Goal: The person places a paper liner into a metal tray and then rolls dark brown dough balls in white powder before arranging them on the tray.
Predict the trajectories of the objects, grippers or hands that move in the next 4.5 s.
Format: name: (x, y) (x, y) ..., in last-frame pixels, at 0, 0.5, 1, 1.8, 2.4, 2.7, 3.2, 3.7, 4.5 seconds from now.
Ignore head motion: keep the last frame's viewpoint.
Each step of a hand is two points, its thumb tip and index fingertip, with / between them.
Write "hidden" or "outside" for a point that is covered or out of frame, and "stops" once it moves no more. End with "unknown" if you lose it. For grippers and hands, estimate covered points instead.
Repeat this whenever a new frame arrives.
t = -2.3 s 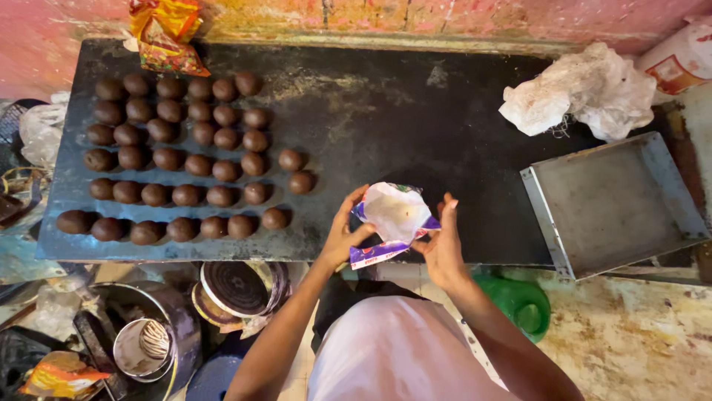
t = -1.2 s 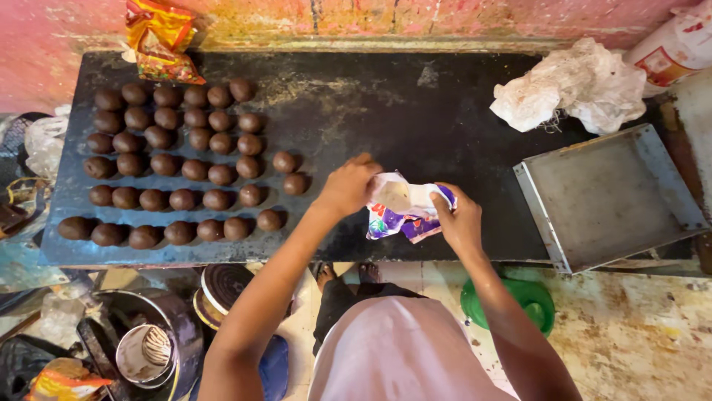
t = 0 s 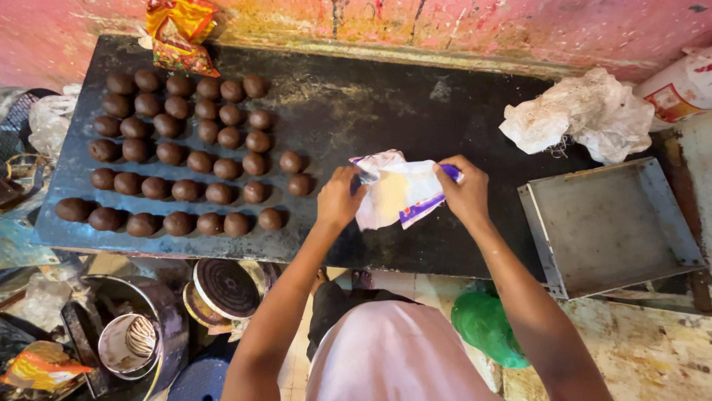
white and purple powder packet: (398, 192) (379, 172) (380, 173) (380, 173) hidden hidden hidden hidden hidden
left hand: (364, 187)/(357, 173) (345, 170)/(343, 167) (350, 205)/(331, 188) outside outside outside outside outside outside
right hand: (437, 167)/(441, 166) (409, 149)/(406, 136) (372, 250)/(387, 219) outside outside outside outside outside outside

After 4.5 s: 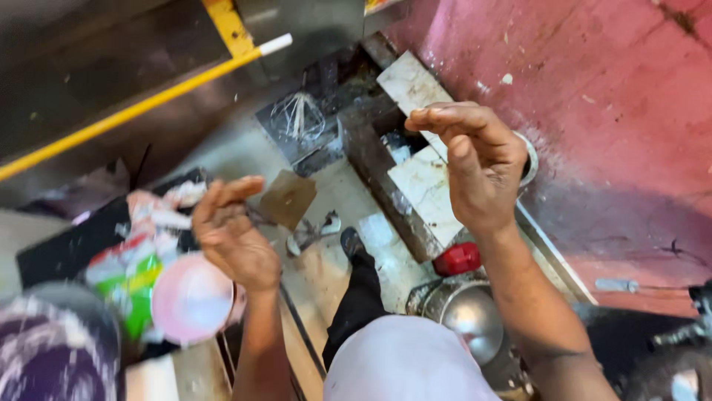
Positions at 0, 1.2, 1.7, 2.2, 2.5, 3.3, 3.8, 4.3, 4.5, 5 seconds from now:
left hand: (219, 234)/(224, 187) outside outside outside outside outside outside outside outside outside

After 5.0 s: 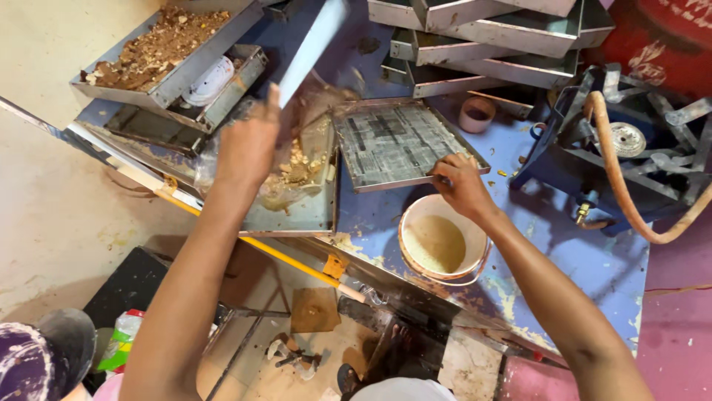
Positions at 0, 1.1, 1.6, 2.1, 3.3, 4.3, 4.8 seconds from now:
shallow metal tray: (309, 53) (185, 76) (291, 122) (104, 284) outside outside outside
newspaper-lined metal tray: (403, 143) (395, 159) (395, 159) (395, 159) hidden hidden hidden
translucent liner sheet with cake crumbs: (296, 150) (277, 152) (277, 152) (277, 152) hidden hidden hidden
left hand: (255, 127)/(263, 84) (133, 100)/(132, 94) (248, 159)/(245, 135) (95, 367)/(106, 359) outside outside outside
right hand: (436, 183)/(435, 177) (405, 178)/(404, 173) (402, 225)/(399, 219) (213, 326)/(183, 283) outside outside outside

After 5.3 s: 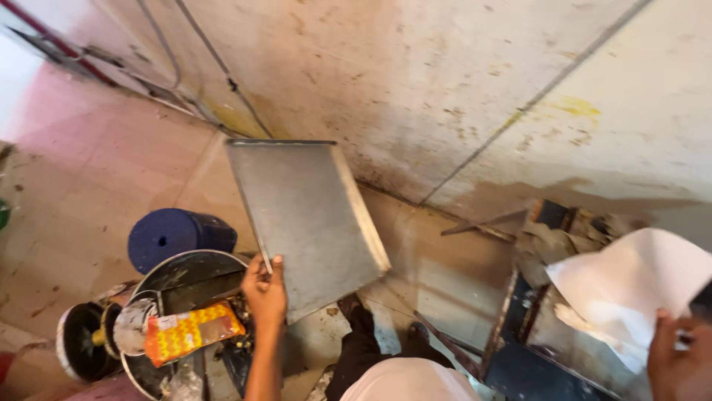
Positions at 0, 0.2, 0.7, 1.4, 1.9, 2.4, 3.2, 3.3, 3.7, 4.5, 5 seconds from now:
shallow metal tray: (306, 223) (318, 224) (225, 194) (37, 160) outside outside outside outside outside outside outside
white paper liner: (629, 287) (590, 214) (182, 191) (13, 159) outside outside outside outside outside outside outside
left hand: (279, 261)/(276, 259) (272, 257)/(276, 252) (186, 261)/(195, 251) (54, 200)/(47, 203) outside outside outside outside outside outside outside
right hand: (656, 323)/(661, 332) (526, 239)/(522, 238) (254, 241)/(255, 228) (25, 118)/outside outside outside outside outside outside outside outside

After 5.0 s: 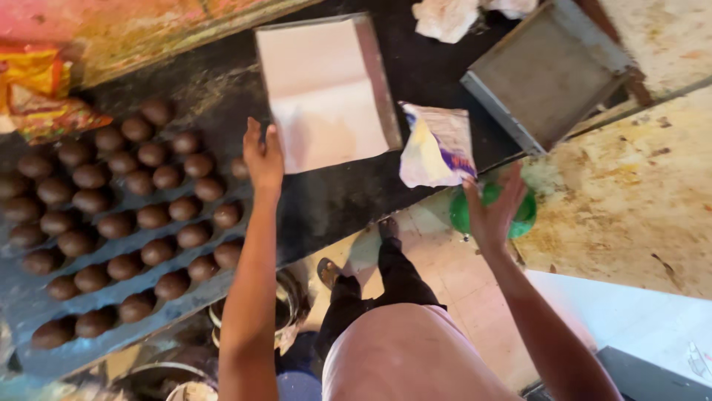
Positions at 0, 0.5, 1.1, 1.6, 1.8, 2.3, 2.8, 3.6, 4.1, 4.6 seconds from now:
white and purple powder packet: (437, 146) (437, 146) (437, 146) (462, 141) (454, 142) stops
white paper liner: (323, 97) (323, 97) (323, 97) (323, 97) (323, 97) (323, 97) (329, 110) (320, 113) stops
dark brown dough ball: (257, 230) (259, 231) (436, 172) hidden hidden hidden (442, 168) (277, 64) (262, 58) (269, 57)
left hand: (273, 132)/(251, 122) (209, 283)/(201, 271) (383, 213)/(377, 198) (418, 150)/(415, 150) (416, 155)/(414, 151) (373, 160)/(361, 147) (342, 188)/(342, 172) (330, 199)/(324, 173) (329, 203)/(315, 170) (322, 267)/(326, 246)
right hand: (466, 187)/(506, 167) (254, 249)/(264, 219) (429, 188)/(431, 158) (467, 161)/(458, 139) (455, 171)/(448, 156) (451, 148)/(444, 136) (462, 164)/(452, 155) (278, 74)/(269, 47) (268, 75)/(260, 38) (250, 206)/(261, 183)

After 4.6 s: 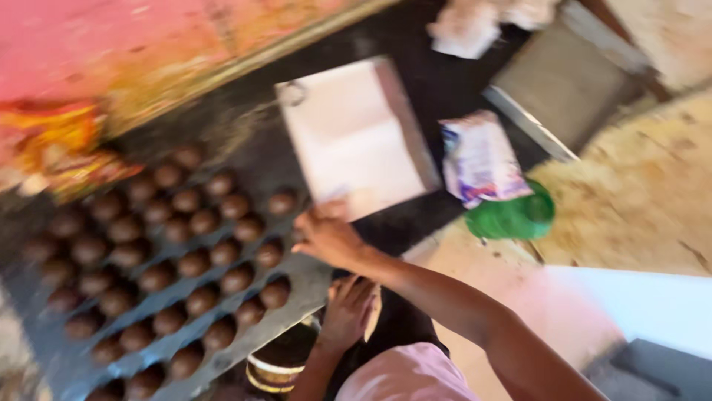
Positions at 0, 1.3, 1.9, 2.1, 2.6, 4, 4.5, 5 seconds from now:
white and purple powder packet: (482, 159) (480, 156) (496, 147) (500, 151) (500, 151) (500, 151) (495, 153) (506, 142)
dark brown dough ball: hidden (534, 181) (505, 169) (497, 165) (480, 158) (324, 89) stops
left hand: (375, 301)/(376, 279) (486, 201)/(467, 201) (542, 211)/(536, 186) (517, 236)/(515, 217) (420, 213)/(414, 199) (427, 222)/(422, 214) (459, 177)/(457, 184) (454, 156)/(448, 157)
right hand: (296, 248)/(303, 222) (557, 175)/(530, 164) (477, 171)/(466, 153) (469, 172)/(457, 162) (474, 161)/(469, 156) (418, 164)/(428, 133) (512, 189)/(509, 177) (548, 119)/(540, 112)

